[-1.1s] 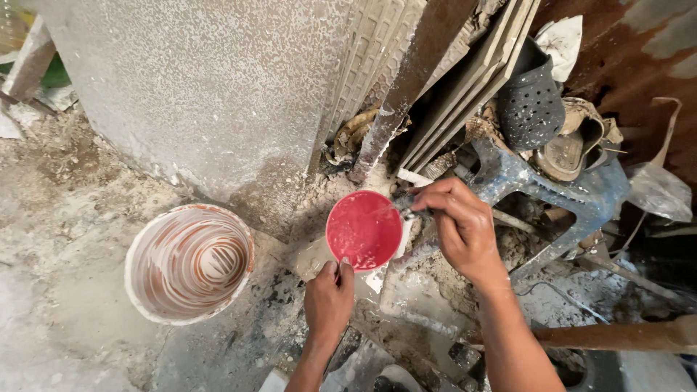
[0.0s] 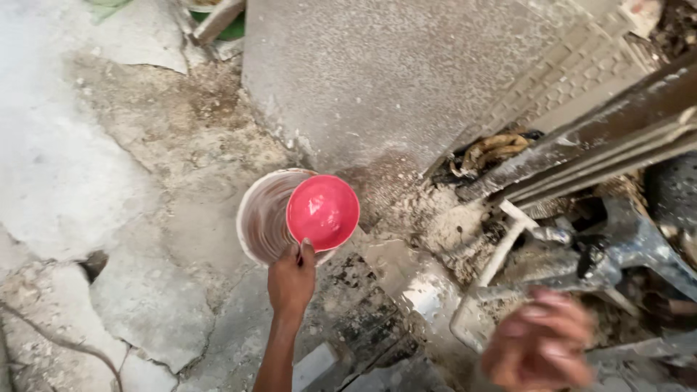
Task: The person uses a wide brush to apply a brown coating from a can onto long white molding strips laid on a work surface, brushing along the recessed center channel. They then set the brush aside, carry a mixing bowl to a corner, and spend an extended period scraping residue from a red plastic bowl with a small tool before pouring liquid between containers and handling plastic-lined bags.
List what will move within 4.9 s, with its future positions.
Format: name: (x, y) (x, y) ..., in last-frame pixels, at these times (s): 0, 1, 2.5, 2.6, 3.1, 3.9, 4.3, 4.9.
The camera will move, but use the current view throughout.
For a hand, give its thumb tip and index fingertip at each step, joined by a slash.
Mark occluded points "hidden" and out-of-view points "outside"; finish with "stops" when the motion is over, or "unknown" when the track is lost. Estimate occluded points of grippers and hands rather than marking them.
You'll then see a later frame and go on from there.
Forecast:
pink plastic dipper: (323, 212) (268, 222) outside outside outside outside hidden hidden
plaster-coated orange mixing bucket: (272, 218) (309, 213) (341, 235) (341, 235) (291, 220) (197, 163) outside outside
left hand: (309, 242)/(305, 258) (282, 250)/(268, 254) outside outside (248, 209)/(218, 215) (23, 181)/(47, 215) unknown
right hand: (511, 313)/(537, 322) (330, 223)/(328, 223) (458, 294)/(435, 305) (449, 285)/(428, 297) (333, 208)/(343, 191) (302, 104)/(338, 109) outside outside

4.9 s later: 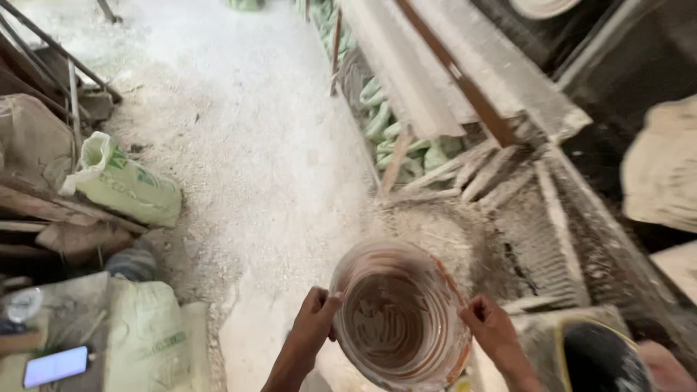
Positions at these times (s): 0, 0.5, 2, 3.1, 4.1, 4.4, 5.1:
plaster-coated orange mixing bucket: (399, 316) (327, 147) outside outside outside (254, 13) (256, 19)
left hand: (340, 294)/(336, 306) (281, 120)/(279, 133) outside outside outside/(244, 0) (255, 10)/(258, 14) outside
right hand: (461, 307)/(470, 318) (378, 153)/(385, 158) outside outside outside (261, 15)/(261, 19) (257, 9)/(266, 16)

